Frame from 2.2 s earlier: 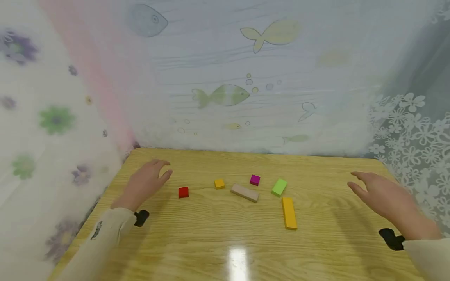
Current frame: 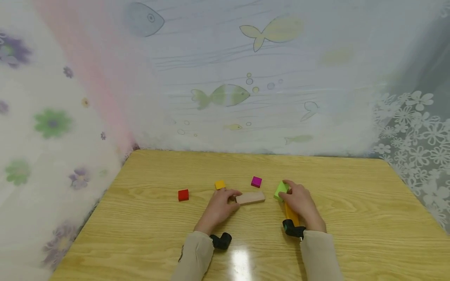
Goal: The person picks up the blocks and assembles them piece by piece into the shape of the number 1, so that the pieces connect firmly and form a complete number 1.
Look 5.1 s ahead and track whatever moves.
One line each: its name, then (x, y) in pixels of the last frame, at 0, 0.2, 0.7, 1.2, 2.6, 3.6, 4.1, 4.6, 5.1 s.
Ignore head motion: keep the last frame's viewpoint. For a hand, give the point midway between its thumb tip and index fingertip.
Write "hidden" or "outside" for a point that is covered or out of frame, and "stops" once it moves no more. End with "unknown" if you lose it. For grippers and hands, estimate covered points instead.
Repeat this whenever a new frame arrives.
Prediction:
long natural wood block: (250, 198) (249, 201) (245, 207) (244, 214) (241, 227) (243, 233) (242, 240) stops
light green block: (281, 190) (282, 190) (282, 189) (282, 190) (252, 199) (244, 215) (244, 221) stops
left hand: (239, 199) (237, 201) (234, 206) (231, 213) (231, 224) (231, 230) (231, 233) stops
right hand: (280, 186) (277, 186) (277, 185) (279, 185) (248, 194) (242, 209) (241, 213) stops

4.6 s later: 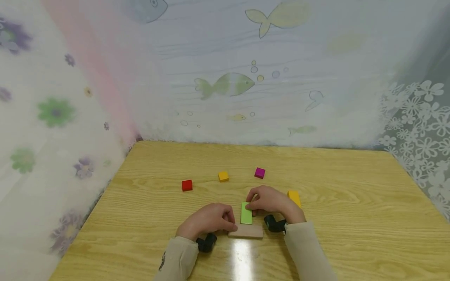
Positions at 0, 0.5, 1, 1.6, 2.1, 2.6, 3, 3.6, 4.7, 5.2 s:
long yellow block: (296, 204) (296, 204) (296, 204) (296, 204) (296, 204) (296, 204) (297, 209) (296, 207) (279, 203) (265, 198)
right hand: (245, 206) (245, 206) (250, 195) (267, 186) (285, 177) (292, 184) (290, 190) (287, 193) (274, 188) (264, 183)

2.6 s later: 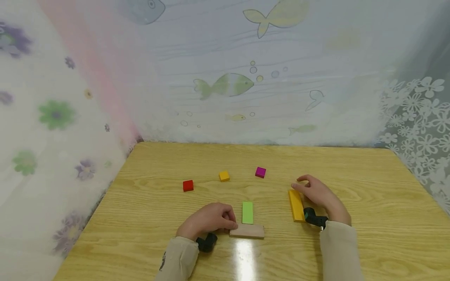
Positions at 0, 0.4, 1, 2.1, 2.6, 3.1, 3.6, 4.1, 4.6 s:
long yellow block: (297, 205) (296, 207) (295, 204) (279, 200) (265, 195) (257, 191) (249, 188) stops
right hand: (292, 182) (291, 189) (287, 192) (274, 187) (264, 183) (255, 177) (247, 175) (245, 176) (244, 178)

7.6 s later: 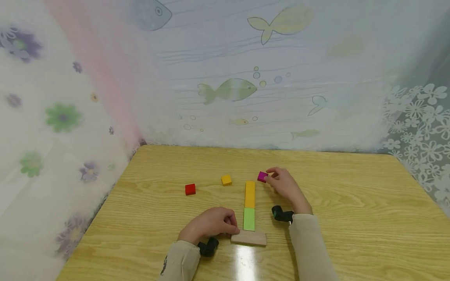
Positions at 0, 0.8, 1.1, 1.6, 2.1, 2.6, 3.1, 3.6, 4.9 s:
small magenta block: (262, 177) (262, 177) (262, 177) (263, 178) (263, 177) (262, 178) (259, 176) (256, 175) (253, 176)
right hand: (264, 174) (262, 175) (260, 175) (261, 176) (260, 176) (259, 175) (257, 174) stops

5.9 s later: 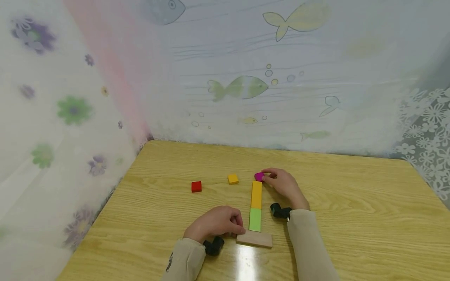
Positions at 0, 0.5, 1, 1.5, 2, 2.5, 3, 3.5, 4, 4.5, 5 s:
left hand: (241, 230) (241, 230) (241, 230) (241, 231) (242, 229) (241, 221) (239, 209) (239, 191) (232, 178) stops

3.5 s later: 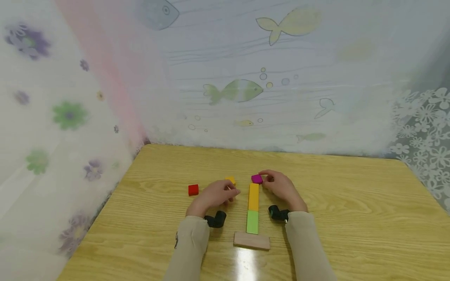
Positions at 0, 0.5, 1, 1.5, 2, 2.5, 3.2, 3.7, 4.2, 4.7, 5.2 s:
small yellow block: (231, 180) (231, 180) (230, 182) (230, 181) (232, 181) (233, 182) (232, 181) (234, 181) (237, 180) (238, 180) (244, 181)
left hand: (236, 193) (229, 180) (227, 178) (229, 179) (233, 182) (233, 183) (230, 181) (232, 181) (234, 180) (235, 179) (239, 180)

